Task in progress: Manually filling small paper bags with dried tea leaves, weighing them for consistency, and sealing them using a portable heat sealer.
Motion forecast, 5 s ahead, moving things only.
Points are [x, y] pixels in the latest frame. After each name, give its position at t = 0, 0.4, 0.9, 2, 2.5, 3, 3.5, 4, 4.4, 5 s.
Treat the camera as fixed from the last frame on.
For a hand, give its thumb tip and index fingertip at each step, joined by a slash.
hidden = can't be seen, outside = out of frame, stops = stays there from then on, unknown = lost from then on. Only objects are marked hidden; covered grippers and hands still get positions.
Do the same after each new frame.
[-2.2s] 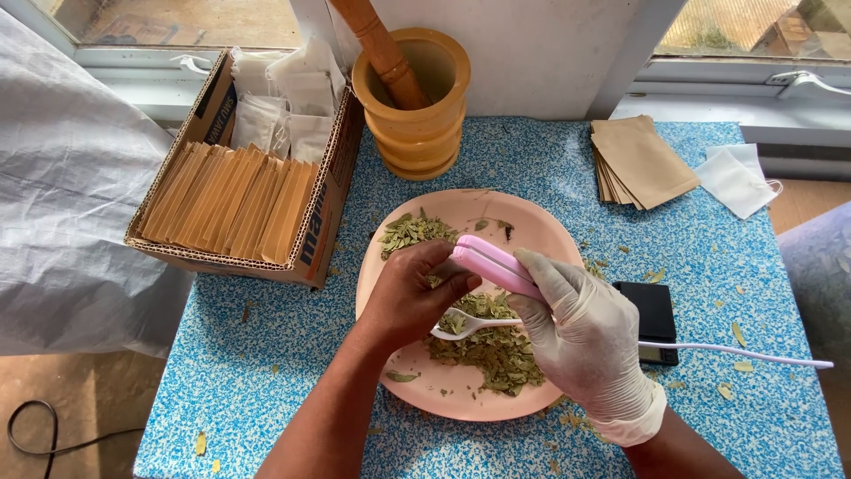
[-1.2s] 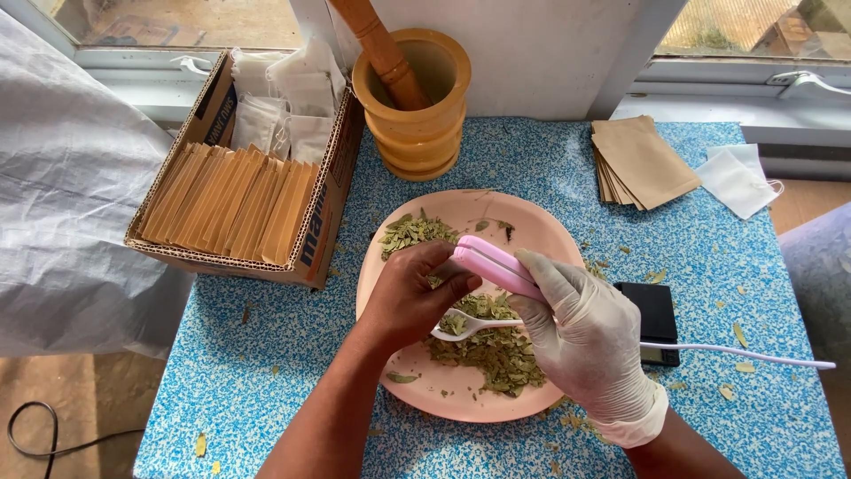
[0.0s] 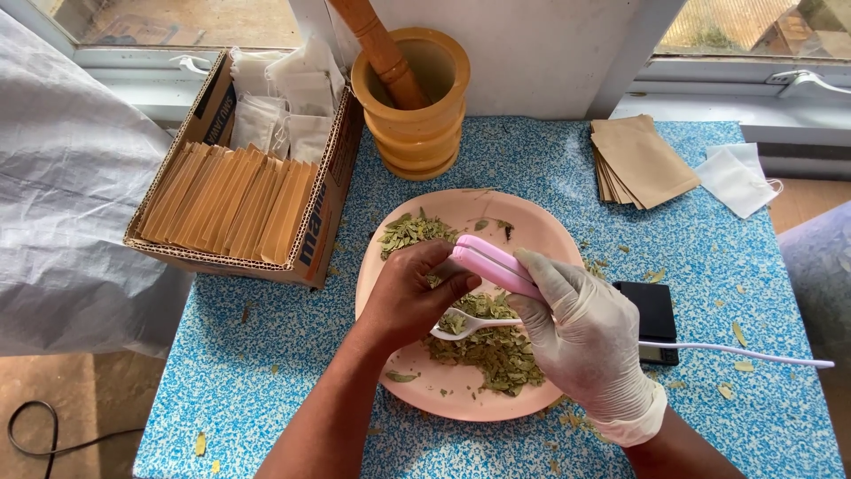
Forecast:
pink heat sealer: [532, 282] [532, 282] [532, 282] [531, 281] [532, 284] [534, 282] [639, 239] [729, 273] [732, 272] [762, 290]
filled white tea bag: [447, 269] [447, 269] [447, 269] [446, 268] [447, 269] [447, 268] [472, 260] [479, 271] [491, 268] [491, 265]
left hand: [479, 279]/[474, 270] [479, 278]/[474, 271] [478, 278]/[473, 272] [478, 280]/[473, 268] [478, 278]/[475, 267] [478, 277]/[473, 271] [472, 267]/[442, 282] [489, 277]/[488, 274] [507, 277]/[501, 275] [506, 272]/[501, 268]
right hand: [514, 293]/[523, 251] [513, 293]/[522, 253] [514, 293]/[523, 251] [513, 293]/[522, 252] [513, 293]/[522, 254] [516, 293]/[525, 250] [602, 231]/[608, 174] [699, 269]/[735, 246] [702, 275]/[742, 251] [599, 282]/[610, 228]

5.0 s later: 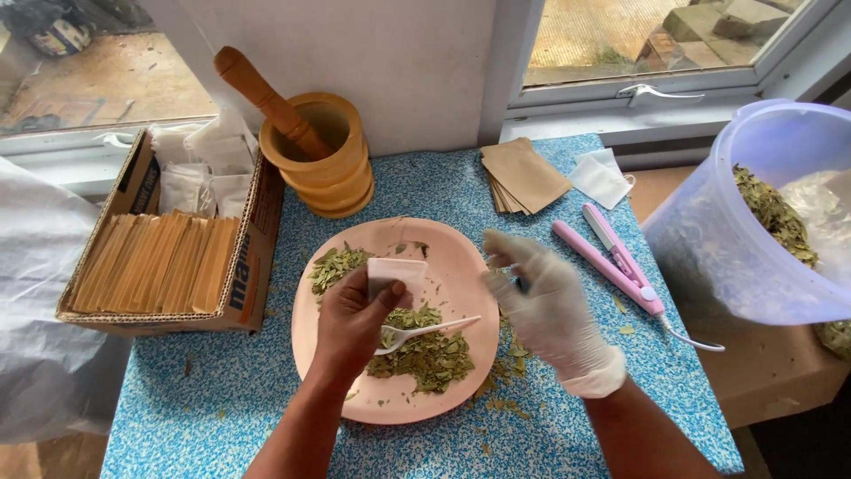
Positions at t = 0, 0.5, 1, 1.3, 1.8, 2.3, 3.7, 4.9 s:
filled white tea bag: [398, 281] [402, 269] [450, 259] [450, 254] [454, 247] stops
brown paper pouch: [527, 176] [527, 176] [527, 176] [527, 176] [527, 176] [519, 168] [478, 180] [362, 256]
left hand: [404, 284]/[402, 282] [402, 287]/[395, 271] [364, 270]/[356, 252] [361, 267]/[355, 249] [364, 267]/[355, 246] [365, 271]/[358, 255] [354, 268]/[342, 243] [329, 262]/[304, 240]
right hand: [482, 280]/[481, 236] [412, 261]/[401, 234] [465, 239]/[460, 222] [467, 239]/[465, 224] [528, 200]/[521, 180] [542, 199]/[523, 194] [494, 188]/[502, 181] [409, 265]/[411, 251]

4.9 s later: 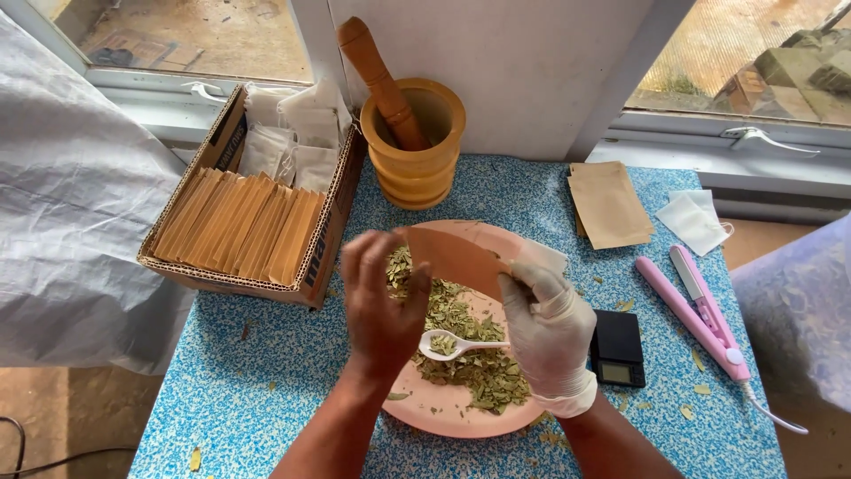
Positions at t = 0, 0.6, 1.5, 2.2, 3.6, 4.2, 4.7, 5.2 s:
left hand: [425, 262]/[404, 235] [471, 295]/[465, 275] [464, 290]/[460, 273] [464, 288]/[462, 277] stops
right hand: [503, 280]/[510, 267] [470, 295]/[472, 269] [470, 300]/[471, 273] stops

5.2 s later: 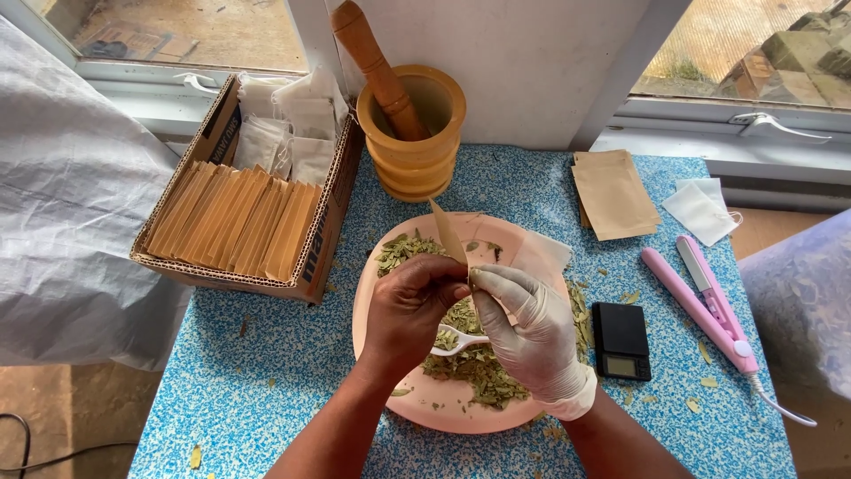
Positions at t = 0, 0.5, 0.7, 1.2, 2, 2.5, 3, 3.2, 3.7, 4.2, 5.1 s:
brown paper pouch: [452, 242] [453, 242] [454, 243] [455, 245] [447, 246] [441, 248] [437, 251] [439, 251] [442, 253] [421, 257] [455, 267]
left hand: [468, 286]/[466, 275] [469, 285]/[466, 273] [471, 288]/[466, 274] [463, 284]/[464, 268] [460, 287]/[453, 267] [459, 294]/[455, 270] [451, 303]/[453, 272] [450, 302]/[452, 274] [463, 302]/[452, 278] [465, 290]/[456, 277] [467, 293]/[449, 255]
right hand: [476, 296]/[474, 272] [476, 295]/[473, 272] [477, 296]/[472, 270] [477, 296]/[477, 272] [462, 303]/[471, 274] [461, 314]/[471, 279] [458, 327]/[468, 289] [457, 331]/[468, 291] [460, 319]/[469, 286] [473, 297]/[477, 279] [475, 298]/[476, 277]

